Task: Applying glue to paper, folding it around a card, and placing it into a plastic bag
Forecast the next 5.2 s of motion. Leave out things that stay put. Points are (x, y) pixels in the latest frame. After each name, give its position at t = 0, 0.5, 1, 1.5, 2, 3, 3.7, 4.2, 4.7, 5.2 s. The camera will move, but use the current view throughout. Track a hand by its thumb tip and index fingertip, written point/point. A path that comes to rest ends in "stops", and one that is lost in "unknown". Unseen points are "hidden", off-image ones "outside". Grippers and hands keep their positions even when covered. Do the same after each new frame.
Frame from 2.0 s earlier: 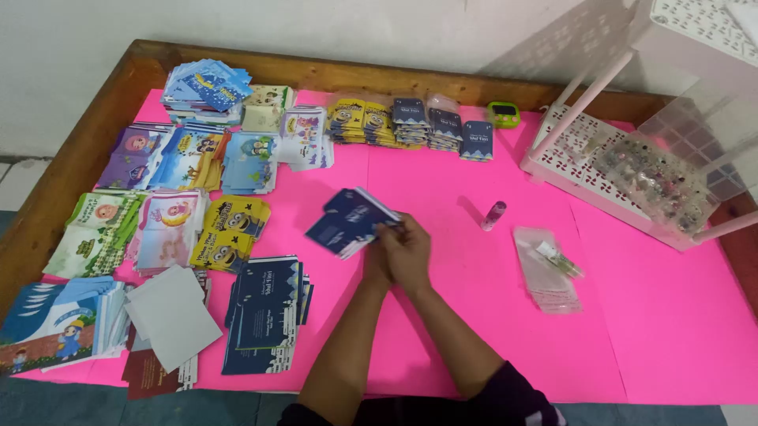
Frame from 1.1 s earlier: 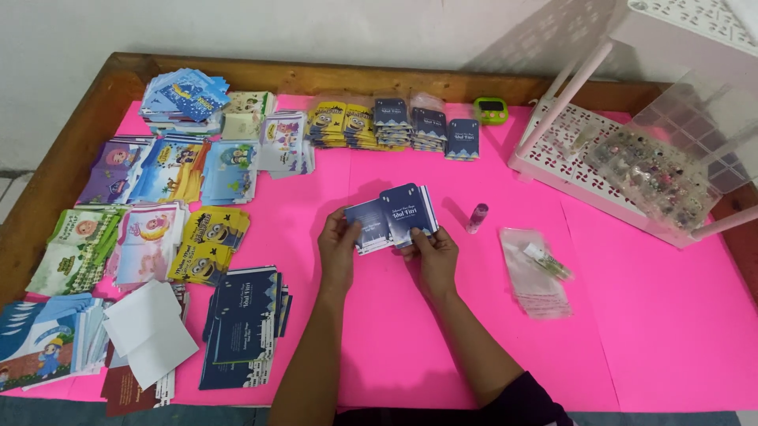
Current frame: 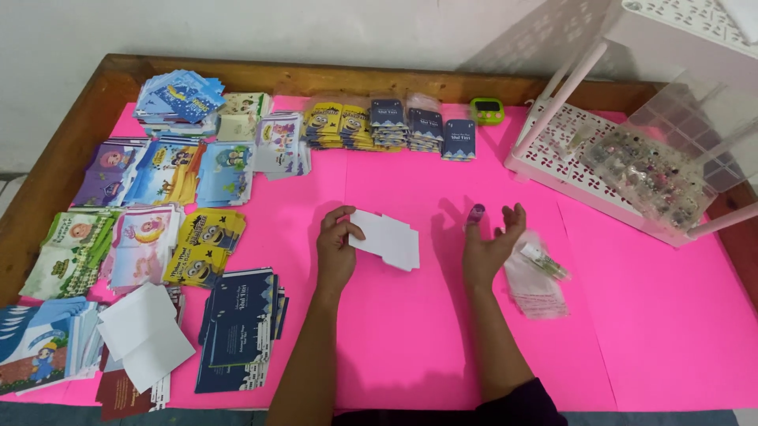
navy blue printed paper envelope: (385, 239) (388, 240) (390, 242) (390, 242) (390, 243) (390, 243) (391, 244) (400, 257) stops
purple glue stick: (475, 217) (461, 215) (452, 221) (442, 221) (436, 220) (428, 240) (430, 221) (421, 223) (414, 228) (426, 228)
left hand: (354, 236)/(362, 241) (350, 238)/(365, 246) (351, 238)/(365, 246) (352, 238)/(366, 246) (353, 238)/(366, 247) (353, 239)/(365, 247) (355, 239)/(368, 248) (364, 243)/(376, 255) stops
right hand: (471, 214)/(518, 204) (454, 223)/(463, 211) (442, 226)/(473, 205) (435, 224)/(453, 209) (429, 226)/(447, 211) (423, 256)/(432, 236) (423, 231)/(439, 213) (417, 230)/(427, 210) (410, 237)/(413, 217) (427, 239)/(423, 216)

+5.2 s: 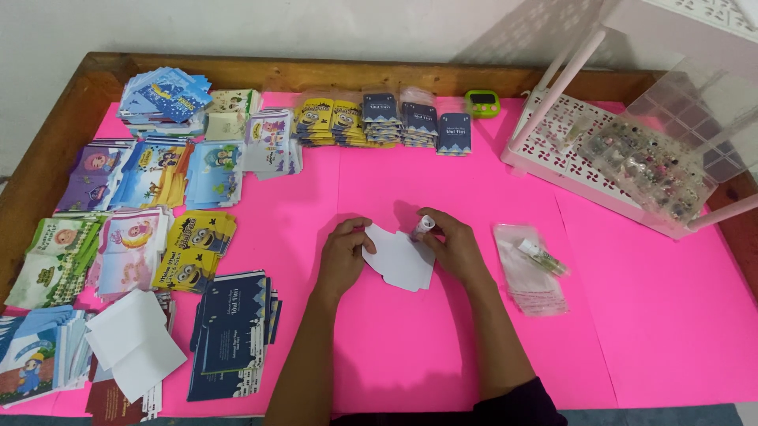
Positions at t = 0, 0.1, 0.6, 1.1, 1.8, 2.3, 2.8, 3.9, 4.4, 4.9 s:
purple glue stick: (423, 227) (423, 227) (432, 228) (444, 238) (451, 225) stops
left hand: (360, 244)/(371, 256) (360, 243)/(372, 255) (360, 244)/(372, 255) (355, 243)/(370, 250) (347, 233)/(362, 222) (350, 238)/(359, 224) (420, 288)/(409, 232) (365, 254)/(380, 233) (379, 245)/(387, 239) (381, 246)/(392, 243)
right hand: (423, 237)/(419, 215) (422, 238)/(420, 213) (432, 238)/(431, 210) (446, 250)/(445, 236) (447, 228)/(450, 216) (438, 257)/(436, 267) (423, 261)/(418, 261) (403, 259)/(408, 239) (406, 260)/(407, 238) (411, 251)/(404, 248)

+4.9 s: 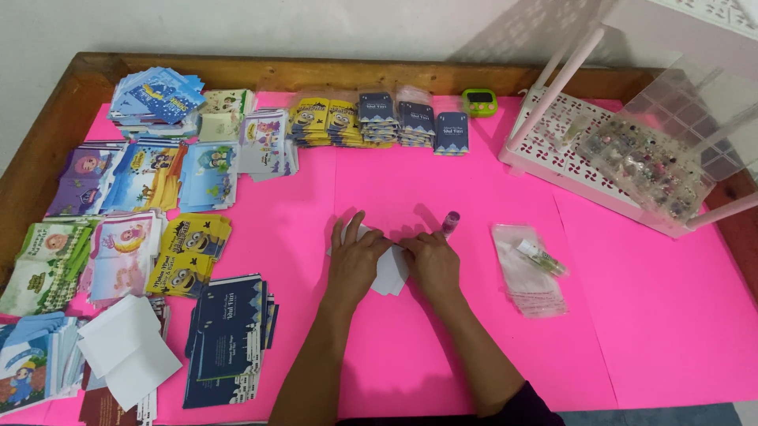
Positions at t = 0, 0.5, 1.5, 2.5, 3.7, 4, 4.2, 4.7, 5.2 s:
navy blue printed paper envelope: (381, 263) (381, 260) (382, 259) (389, 219) (381, 218) (381, 214) (376, 211) (382, 207) (382, 205)
left hand: (378, 247)/(389, 244) (383, 254)/(396, 245) (379, 257)/(384, 225) (353, 261)/(368, 229) (376, 253)/(374, 247) (372, 247)/(346, 210) (367, 244)/(330, 204) (370, 245)/(330, 202) (388, 239)/(370, 219)
right hand: (409, 252)/(401, 249) (419, 258)/(405, 259) (401, 266)/(402, 248) (401, 241)/(405, 240) (394, 244)/(399, 234) (396, 241)/(400, 230) (395, 244)/(397, 230) (395, 247)/(397, 236) (392, 247)/(397, 238)

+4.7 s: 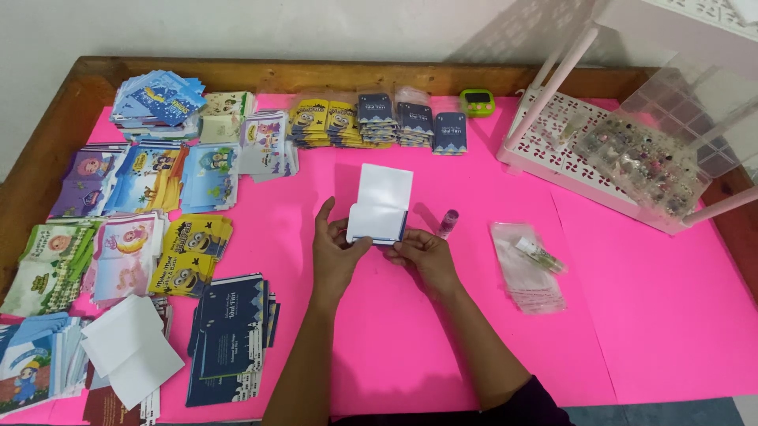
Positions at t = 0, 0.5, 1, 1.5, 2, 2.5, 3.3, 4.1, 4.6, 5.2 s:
navy blue printed paper envelope: (380, 206) (380, 204) (382, 202) (379, 220) (396, 219) (372, 222) (386, 227) (394, 235) (395, 244) (384, 227)
left hand: (368, 244)/(328, 202) (386, 238)/(368, 219) (361, 224)/(368, 239) (344, 228)/(352, 238) (380, 249)/(353, 210) (372, 249)/(349, 209) (365, 233)/(371, 237) (376, 246)/(378, 234) (376, 253)/(379, 252) (366, 240)/(370, 236)
right hand: (393, 246)/(395, 235) (390, 246)/(395, 237) (391, 244)/(396, 236) (384, 242)/(390, 226) (397, 237)/(407, 230) (390, 249)/(391, 236) (391, 241)/(397, 229) (406, 228)/(402, 228) (412, 234)/(408, 238) (400, 239)/(399, 253)

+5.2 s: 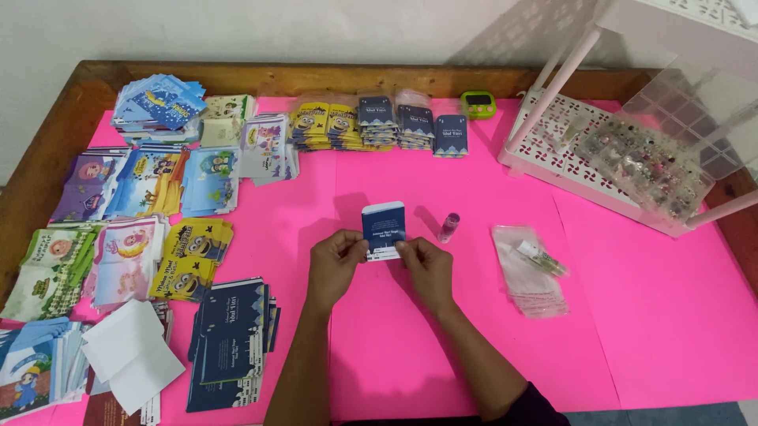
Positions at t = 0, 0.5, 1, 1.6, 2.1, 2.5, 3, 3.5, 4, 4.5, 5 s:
navy blue printed paper envelope: (384, 231) (383, 230) (388, 238) (381, 244) (378, 246) (391, 232) (384, 244) (378, 252) (389, 237) (375, 234) (360, 232)
left hand: (366, 243)/(370, 239) (369, 250)/(359, 226) (362, 236)/(361, 230) (360, 235)/(367, 233) (356, 232)/(353, 231) (369, 244)/(368, 240) (365, 237)/(364, 232) (364, 237)/(363, 235) (378, 250)/(373, 233) (371, 247)/(365, 229) (357, 244)/(355, 230)
right hand: (400, 242)/(399, 256) (394, 246)/(399, 245) (401, 241)/(402, 239) (391, 244)/(391, 239) (388, 250)/(389, 248) (406, 238)/(406, 237) (398, 250)/(399, 248) (391, 258)/(390, 251) (404, 240)/(404, 233) (397, 255)/(397, 244) (526, 210)/(526, 213)

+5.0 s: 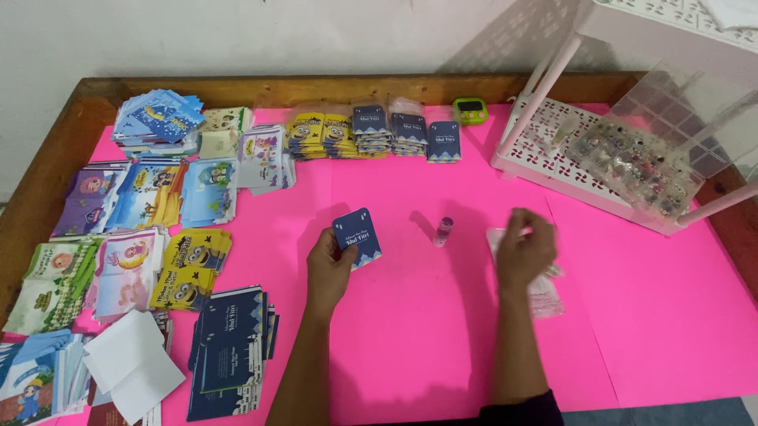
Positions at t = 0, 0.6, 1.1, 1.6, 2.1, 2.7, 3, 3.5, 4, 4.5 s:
navy blue printed paper envelope: (356, 238) (357, 236) (355, 236) (354, 237) (354, 237) (370, 255) (352, 238) (366, 244) (362, 248) (336, 226)
clear plastic bag: hidden (514, 261) (517, 247) (525, 248) (531, 227) (427, 264) (377, 243) (379, 269) (383, 288) (385, 271)
left hand: (355, 249)/(351, 235) (353, 248)/(349, 235) (352, 247)/(349, 235) (352, 248)/(349, 236) (349, 249)/(324, 216) (368, 249)/(374, 254) (322, 234)/(354, 236) (371, 256)/(369, 253) (369, 253)/(368, 255) (332, 241)/(335, 226)
right hand: (519, 211)/(519, 215) (516, 230)/(532, 232) (533, 220)/(536, 217) (548, 209)/(545, 205) (588, 222)/(586, 216) (472, 235)/(470, 218) (392, 262)/(406, 229) (373, 267)/(387, 234) (386, 260)/(381, 251) (384, 262)/(391, 247)

